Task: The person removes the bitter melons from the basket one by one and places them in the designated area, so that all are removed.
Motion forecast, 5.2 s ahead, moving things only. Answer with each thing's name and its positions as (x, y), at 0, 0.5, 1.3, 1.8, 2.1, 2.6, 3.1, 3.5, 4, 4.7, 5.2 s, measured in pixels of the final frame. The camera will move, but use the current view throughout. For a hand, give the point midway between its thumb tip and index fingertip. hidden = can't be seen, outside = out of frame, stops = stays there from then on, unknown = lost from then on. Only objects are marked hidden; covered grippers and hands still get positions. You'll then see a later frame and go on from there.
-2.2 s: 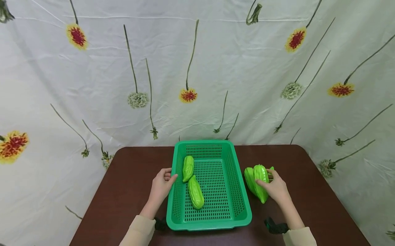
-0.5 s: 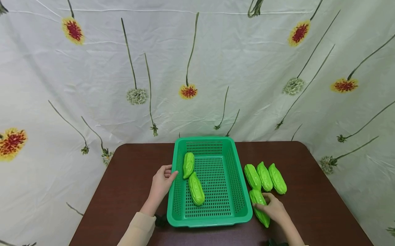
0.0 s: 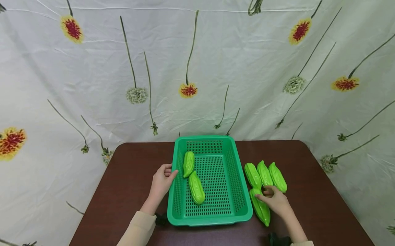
green bitter melon: (196, 187) (196, 187) (196, 187) (196, 187) (196, 187) (196, 187) (196, 187) (196, 188) (197, 188) (201, 179) (208, 169)
right hand: (251, 189) (249, 167) (211, 155) (193, 163) (187, 168) (185, 177) (185, 180) (184, 183) (185, 184) (190, 172) (198, 163)

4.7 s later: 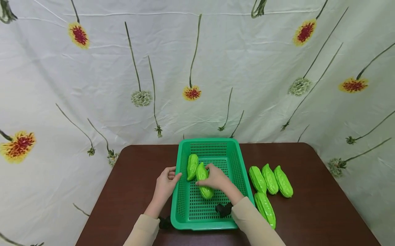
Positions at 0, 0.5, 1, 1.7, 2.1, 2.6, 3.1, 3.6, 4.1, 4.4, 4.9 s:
green bitter melon: (204, 182) (211, 172) (223, 168) (252, 174) (270, 182) (280, 195) (281, 205) (281, 212) stops
right hand: (193, 175) (201, 166) (214, 161) (243, 166) (260, 174) (269, 186) (270, 196) (268, 203) (269, 204) (268, 204) (271, 195)

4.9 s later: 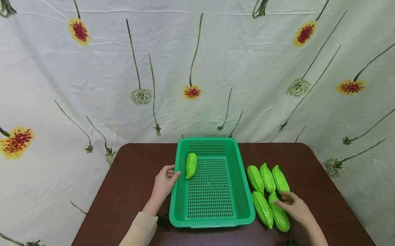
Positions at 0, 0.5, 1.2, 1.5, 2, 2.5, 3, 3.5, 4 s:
right hand: (269, 194) (258, 173) (234, 155) (222, 153) (206, 153) (198, 153) (188, 156) (186, 161) (186, 163)

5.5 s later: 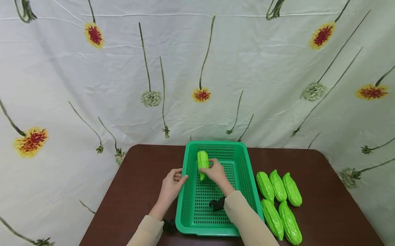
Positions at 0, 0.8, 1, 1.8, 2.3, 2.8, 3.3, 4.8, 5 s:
green bitter melon: (203, 165) (214, 160) (218, 160) (240, 163) (262, 171) (282, 179) (293, 190) (304, 226) (304, 227)
right hand: (197, 164) (208, 161) (212, 160) (235, 162) (256, 170) (275, 178) (287, 189) (295, 224) (295, 225)

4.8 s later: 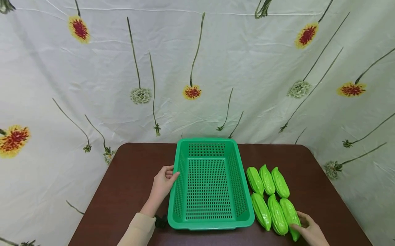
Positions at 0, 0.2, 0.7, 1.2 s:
right hand: (283, 216) (283, 217) (283, 216) (282, 201)

